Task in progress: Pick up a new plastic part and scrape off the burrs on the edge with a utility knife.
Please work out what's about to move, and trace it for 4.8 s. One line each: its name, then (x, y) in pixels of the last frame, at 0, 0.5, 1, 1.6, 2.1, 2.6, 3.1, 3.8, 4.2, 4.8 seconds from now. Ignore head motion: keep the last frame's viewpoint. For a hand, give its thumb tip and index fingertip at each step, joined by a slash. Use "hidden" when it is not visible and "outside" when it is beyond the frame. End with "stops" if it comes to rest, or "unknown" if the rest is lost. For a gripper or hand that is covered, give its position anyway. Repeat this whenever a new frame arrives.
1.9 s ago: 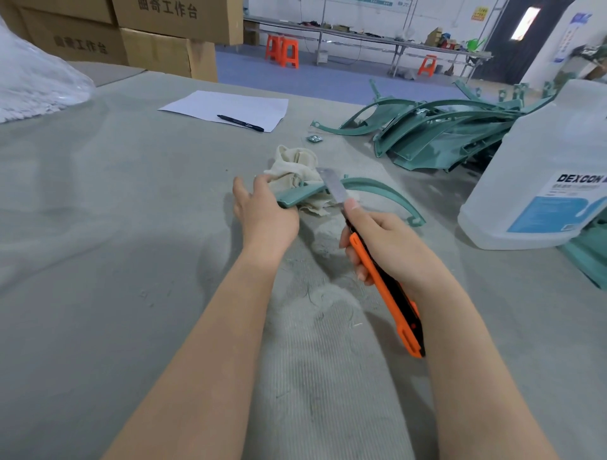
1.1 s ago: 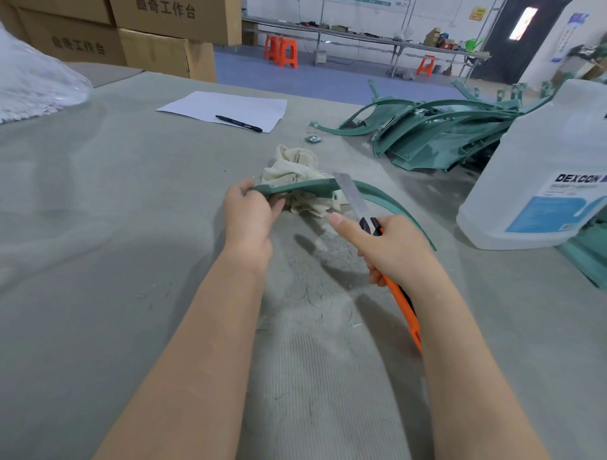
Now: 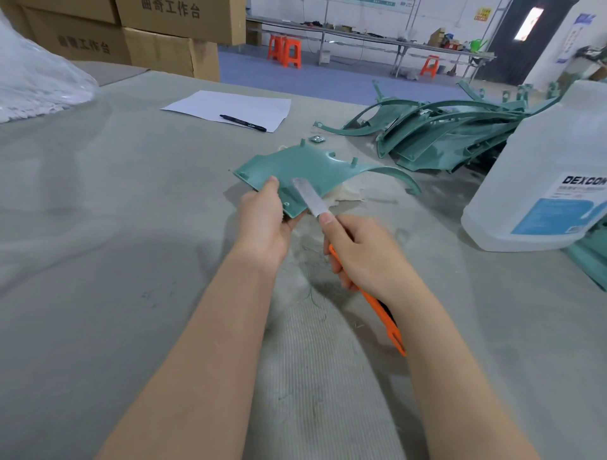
green curved plastic part: (296, 173) (290, 166) (284, 165) (285, 161) (281, 157) (287, 153) (295, 154) (303, 158) (304, 159) (307, 162)
orange utility knife: (353, 270) (360, 263) (363, 260) (359, 261) (356, 262) (373, 247) (361, 252) (346, 258) stops
left hand: (277, 179)/(285, 171) (269, 171)/(282, 164) (266, 169)/(279, 164) (265, 166)/(281, 162) (263, 163)/(278, 159) (265, 157)/(281, 151) (273, 162)/(287, 154) (290, 173)/(303, 164) (293, 181)/(306, 172) (297, 186)/(307, 170)
right hand: (324, 211)/(330, 251) (337, 198)/(340, 239) (341, 196)/(343, 237) (335, 199)/(341, 239) (328, 201)/(333, 243) (331, 195)/(350, 222) (341, 188)/(332, 228) (320, 200)/(325, 240) stops

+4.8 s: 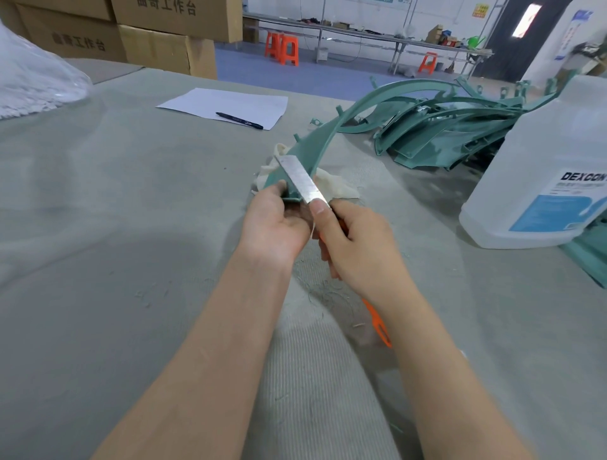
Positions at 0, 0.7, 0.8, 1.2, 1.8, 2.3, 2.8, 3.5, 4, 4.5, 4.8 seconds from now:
green curved plastic part: (303, 159) (301, 163) (296, 165) (305, 159) (310, 154) (337, 136) (348, 173) (336, 158) (336, 162) stops
orange utility knife: (340, 254) (341, 253) (362, 241) (359, 239) (384, 236) (383, 232) (416, 223) (414, 222) (403, 230) (387, 238) (357, 247)
left hand: (293, 184)/(303, 167) (287, 186)/(301, 173) (280, 186)/(293, 177) (289, 174)/(317, 175) (294, 168)/(301, 157) (329, 160)/(338, 148) (311, 169)/(310, 166) (306, 162)/(313, 160) (308, 165)/(313, 164) (303, 165)/(305, 163) (301, 168)/(307, 165)
right hand: (314, 196)/(319, 238) (311, 196)/(322, 235) (320, 189)/(335, 221) (318, 206)/(329, 222) (357, 208)/(356, 214) (354, 187)/(366, 203) (403, 192)/(400, 187) (434, 158)/(398, 184) (404, 166)/(379, 204) (374, 174)/(362, 219) (330, 188)/(335, 232)

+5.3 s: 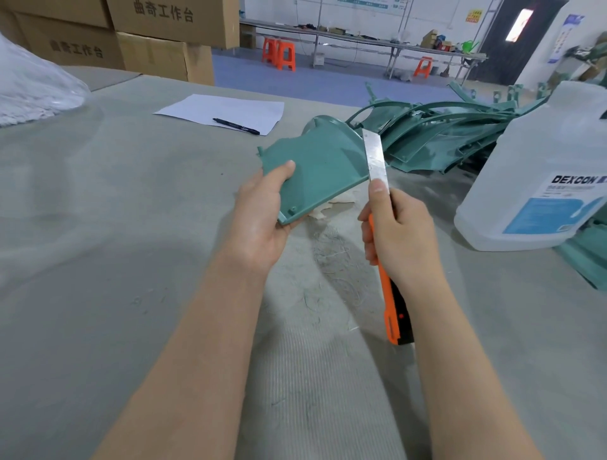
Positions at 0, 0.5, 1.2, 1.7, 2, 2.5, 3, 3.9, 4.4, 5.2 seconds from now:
green curved plastic part: (321, 166) (315, 165) (318, 161) (314, 159) (311, 157) (304, 145) (288, 145) (290, 146) (286, 149) (292, 107)
orange utility knife: (387, 242) (381, 246) (396, 241) (385, 247) (349, 263) (339, 262) (351, 255) (346, 263) (354, 256) (362, 254)
left hand: (293, 164)/(299, 158) (289, 164)/(293, 156) (292, 163)/(301, 154) (289, 162)/(297, 153) (283, 161)/(294, 153) (280, 158)/(300, 157) (270, 160)/(296, 152) (265, 161)/(294, 152) (263, 160)/(286, 153) (275, 147)/(289, 138)
right hand: (377, 180)/(363, 221) (369, 182)/(356, 226) (389, 177)/(370, 217) (370, 184)/(357, 227) (322, 200)/(324, 245) (308, 204)/(314, 247) (326, 192)/(332, 236) (314, 203)/(322, 246) (326, 194)/(323, 237) (335, 217)/(337, 218)

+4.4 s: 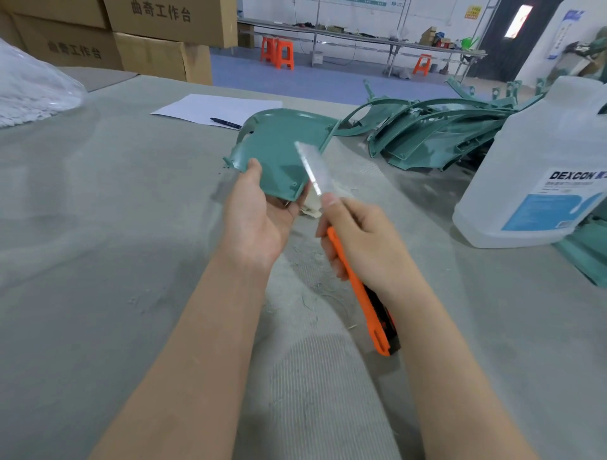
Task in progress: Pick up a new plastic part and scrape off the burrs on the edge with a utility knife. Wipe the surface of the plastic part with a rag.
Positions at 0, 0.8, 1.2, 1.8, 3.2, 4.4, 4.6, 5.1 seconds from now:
green curved plastic part: (283, 147) (288, 104) (321, 129) (267, 124) (221, 114) (301, 115) (291, 141) (297, 134)
orange utility knife: (351, 254) (361, 252) (357, 276) (396, 272) stops
off-white rag: (311, 199) (311, 199) (311, 199) (311, 199) (295, 177) (376, 161) (405, 161) (332, 166)
left hand: (260, 158)/(283, 151) (272, 145)/(285, 135) (285, 146)/(302, 142) (264, 153)/(269, 141) (218, 139)/(227, 131) (283, 134)/(295, 117) (288, 149)/(286, 135) (312, 157)/(321, 145)
right hand: (323, 192)/(321, 235) (333, 216)/(335, 216) (314, 249)/(297, 232) (381, 228)/(384, 234) (321, 170)/(312, 169) (397, 152)/(366, 164) (412, 166)/(422, 157) (323, 172)/(331, 168)

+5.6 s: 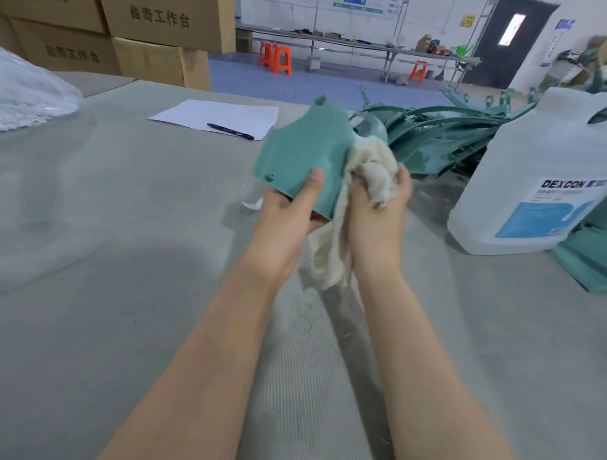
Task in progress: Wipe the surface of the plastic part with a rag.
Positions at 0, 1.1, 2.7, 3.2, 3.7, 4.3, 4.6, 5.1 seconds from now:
green curved plastic part: (311, 155) (289, 149) (364, 149) (323, 140) (340, 159) (323, 174) (310, 168) (300, 174)
off-white rag: (358, 190) (332, 194) (316, 267) (397, 201) (384, 197) (389, 206) (393, 209) (370, 224)
left hand: (317, 170)/(323, 164) (293, 162)/(306, 154) (317, 153)/(348, 143) (287, 142)/(315, 125) (332, 163)/(345, 170) (298, 158)/(311, 158) (287, 146)/(301, 147) (275, 150)/(288, 153)
right hand: (355, 179)/(381, 166) (321, 178)/(311, 191) (295, 194)/(314, 176) (401, 188)/(395, 191) (398, 177)/(376, 178) (396, 181)/(388, 181) (388, 191)/(382, 186) (368, 196)/(365, 202)

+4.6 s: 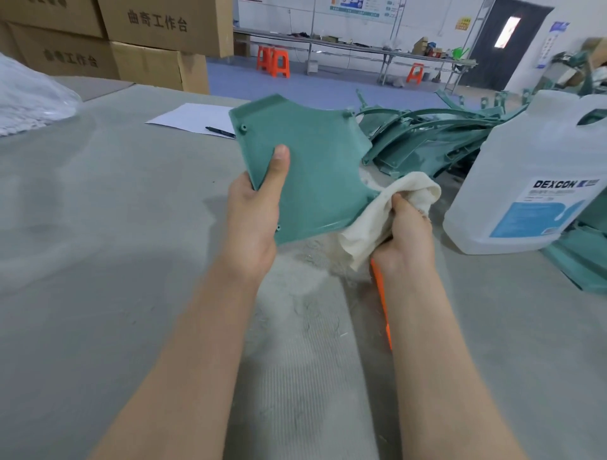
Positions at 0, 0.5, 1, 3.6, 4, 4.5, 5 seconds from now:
green curved plastic part: (305, 171) (296, 177) (298, 176) (264, 194) (259, 184) (253, 160) (244, 160)
off-white rag: (389, 211) (365, 225) (390, 207) (421, 203) (417, 204) (407, 205) (400, 210)
left hand: (283, 150)/(297, 150) (271, 154)/(284, 157) (274, 155)/(289, 158) (245, 189)/(247, 198) (221, 180)/(240, 175) (211, 161)/(210, 177) (198, 163)/(195, 179)
right hand: (384, 193)/(377, 188) (363, 198)/(360, 204) (396, 186)/(390, 185) (434, 175)/(421, 180) (430, 186)/(422, 186) (423, 186)/(407, 198) (413, 186)/(400, 200)

